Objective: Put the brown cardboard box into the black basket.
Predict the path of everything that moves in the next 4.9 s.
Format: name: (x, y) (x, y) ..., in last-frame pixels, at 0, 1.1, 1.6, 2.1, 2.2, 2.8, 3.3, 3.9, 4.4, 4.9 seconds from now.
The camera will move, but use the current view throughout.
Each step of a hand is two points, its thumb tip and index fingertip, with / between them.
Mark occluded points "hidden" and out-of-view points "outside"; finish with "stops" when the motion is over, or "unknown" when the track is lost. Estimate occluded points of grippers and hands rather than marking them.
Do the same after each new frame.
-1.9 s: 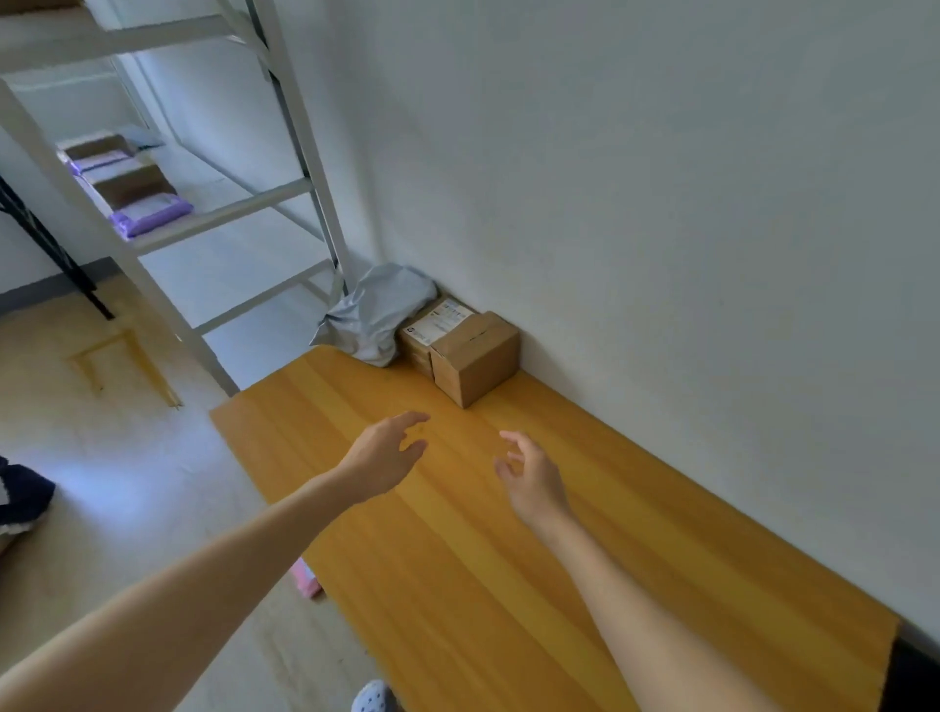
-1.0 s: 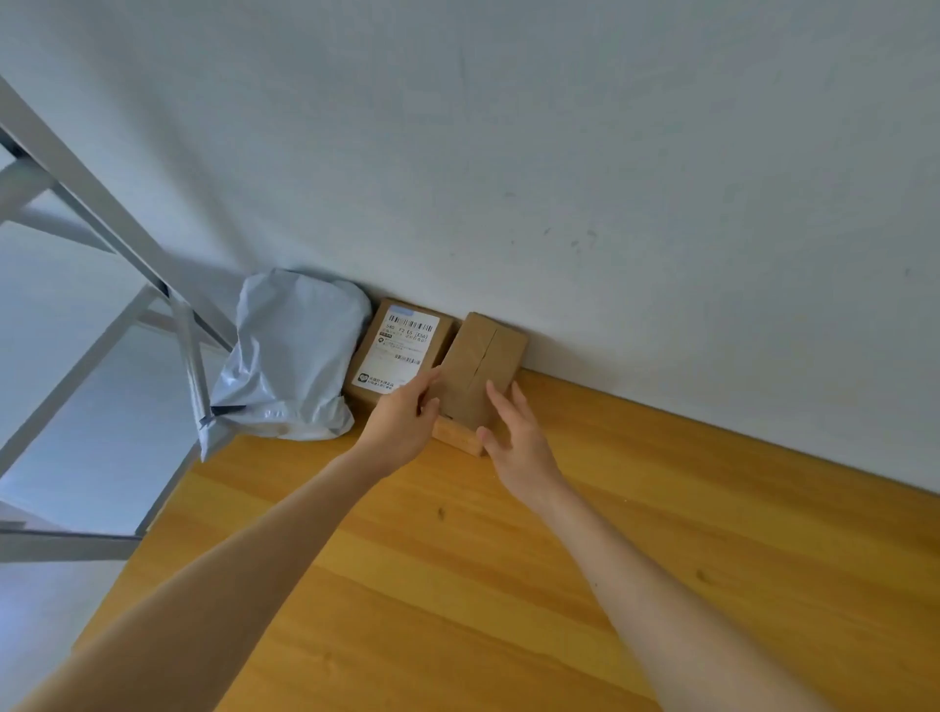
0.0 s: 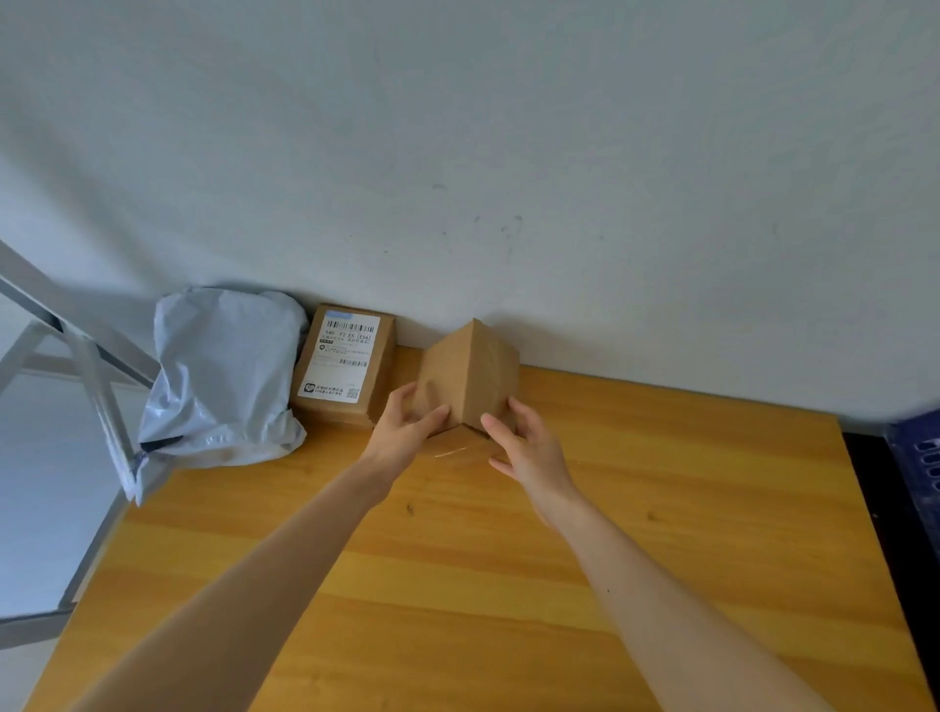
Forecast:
brown cardboard box with white label: (467, 388) (665, 581) (794, 701) outside outside outside outside hidden hidden hidden
left hand: (450, 403)/(421, 382) (634, 605)/(542, 510) outside/(634, 587) outside/(670, 659) outside/(660, 662) outside outside unknown
right hand: (483, 416)/(506, 394) (697, 588)/(687, 552) outside/(720, 595) outside outside outside outside unknown

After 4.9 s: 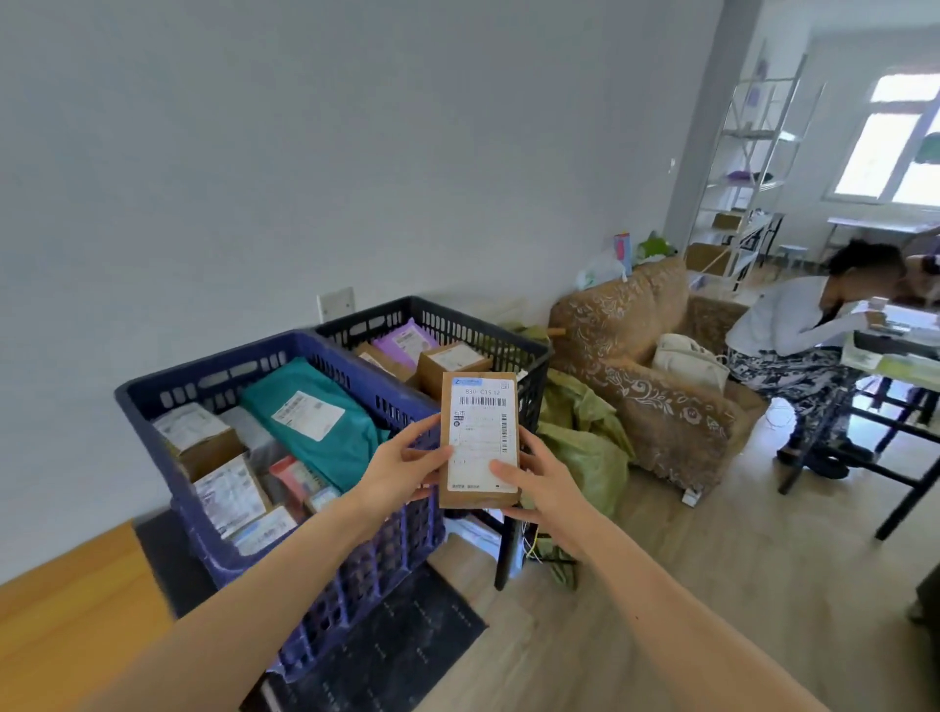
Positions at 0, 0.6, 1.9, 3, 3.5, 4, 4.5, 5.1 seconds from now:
brown cardboard box with white label: (480, 439) (494, 322) (447, 333) (488, 341) (500, 346) (503, 350) (512, 361) (513, 364)
left hand: (451, 447)/(446, 415) (474, 329)/(467, 309) (437, 331)/(417, 317) (469, 328)/(448, 331) (481, 338)/(470, 342) (490, 349)/(465, 354) (501, 366)/(489, 369) (501, 369)/(493, 357)
right hand: (488, 464)/(506, 424) (509, 332)/(511, 314) (458, 332)/(450, 327) (494, 331)/(483, 332) (499, 332)/(493, 339) (489, 335)/(484, 340) (494, 351)/(489, 352) (519, 365)/(489, 358)

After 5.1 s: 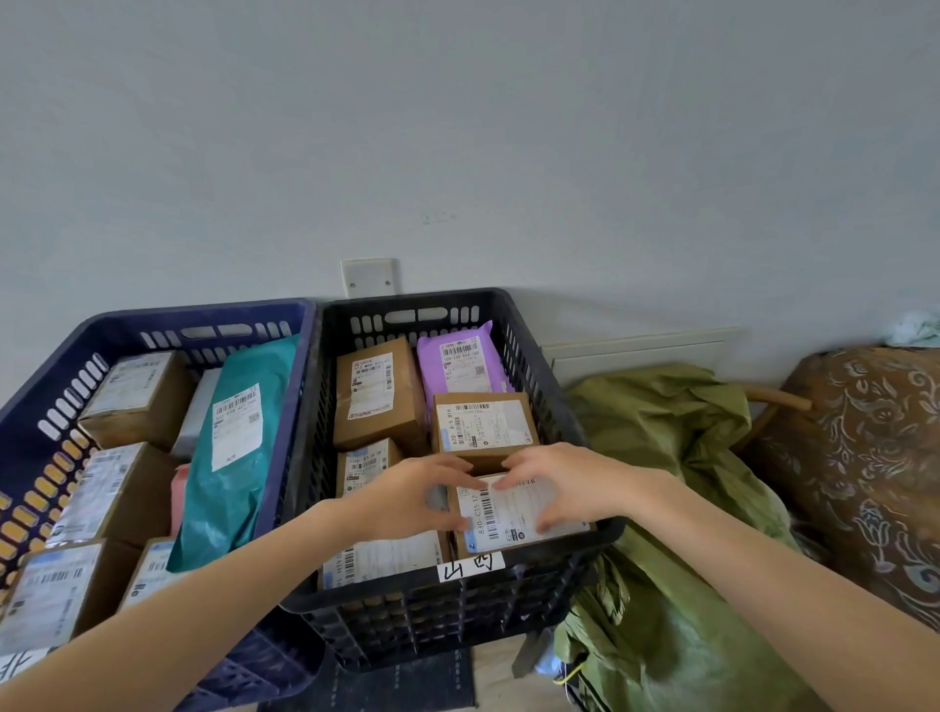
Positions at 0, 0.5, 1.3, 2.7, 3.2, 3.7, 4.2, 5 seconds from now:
left hand: (474, 521)/(490, 480) (481, 534)/(500, 493) (465, 499)/(463, 459) outside outside outside outside outside
right hand: (531, 520)/(488, 475) (547, 527)/(498, 482) (500, 510)/(467, 451) outside outside outside outside outside

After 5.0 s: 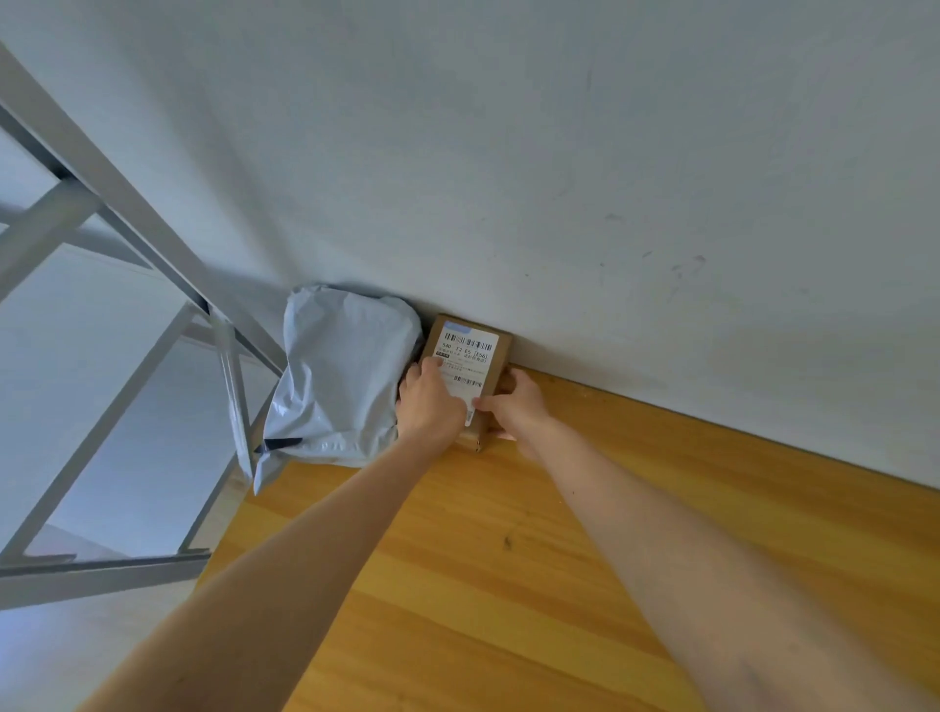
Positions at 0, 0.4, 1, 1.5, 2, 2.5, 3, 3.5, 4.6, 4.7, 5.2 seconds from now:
brown cardboard box with white label: (466, 374) (477, 381) (569, 407) (726, 526) outside outside hidden hidden hidden hidden hidden
left hand: (443, 407)/(436, 359) (440, 402)/(439, 358) (519, 428)/(522, 380) (675, 622)/(663, 512) outside outside unknown
right hand: (471, 404)/(503, 370) (479, 425)/(519, 375) (586, 478)/(615, 402) (811, 666)/(863, 534) outside unknown

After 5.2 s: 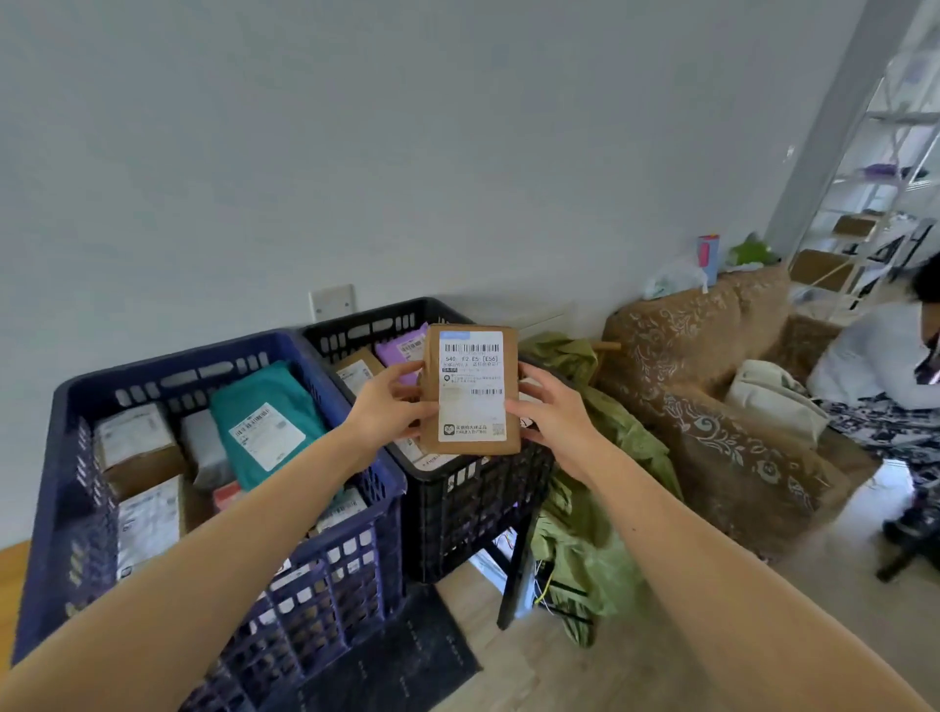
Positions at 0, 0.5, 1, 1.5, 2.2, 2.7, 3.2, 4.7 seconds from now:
brown cardboard box with white label: (470, 389) (448, 362) (424, 375) (419, 398) (414, 407) (413, 409) (423, 401) (418, 397)
left hand: (437, 405)/(424, 363) (420, 380)/(402, 343) (407, 399)/(392, 380) (405, 424)/(387, 407) (416, 434)/(400, 413) (414, 437)/(401, 416) (422, 423)/(405, 417) outside
right hand: (503, 400)/(513, 363) (468, 371)/(469, 342) (434, 384)/(427, 364) (425, 399)/(419, 380) (430, 421)/(406, 395) (430, 424)/(406, 398) (440, 420)/(417, 395) (55, 547)/(28, 508)

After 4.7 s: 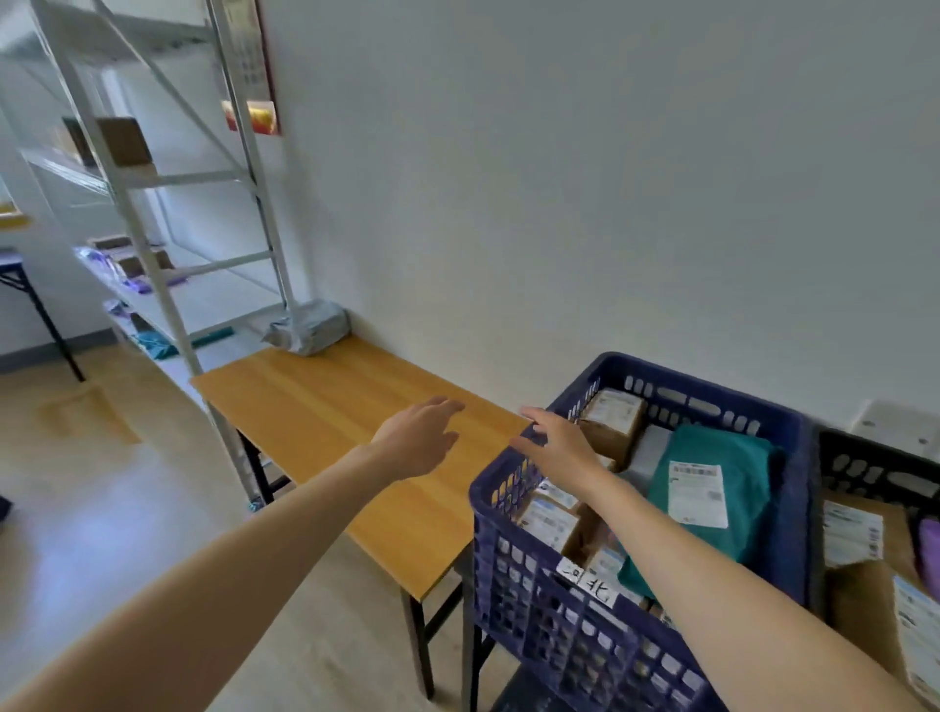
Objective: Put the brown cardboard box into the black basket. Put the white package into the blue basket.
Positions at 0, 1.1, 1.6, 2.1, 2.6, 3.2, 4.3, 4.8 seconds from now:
white plastic mailer package: (310, 327) (310, 327) (310, 327) (310, 327) (308, 326) (305, 309) (298, 290) (299, 279)
left hand: (457, 428)/(465, 395) (251, 337)/(258, 321) (251, 320)/(259, 309) (273, 318)/(277, 310) (284, 329)/(287, 328) (284, 292)/(287, 302) (267, 257)/(277, 262) (271, 264)/(285, 244)
right hand: (507, 434)/(518, 405) (312, 338)/(323, 328) (305, 331)/(316, 325) (297, 318)/(316, 321) (298, 323)/(308, 325) (309, 300)/(316, 309) (301, 287)/(308, 276) (301, 260)/(312, 260)

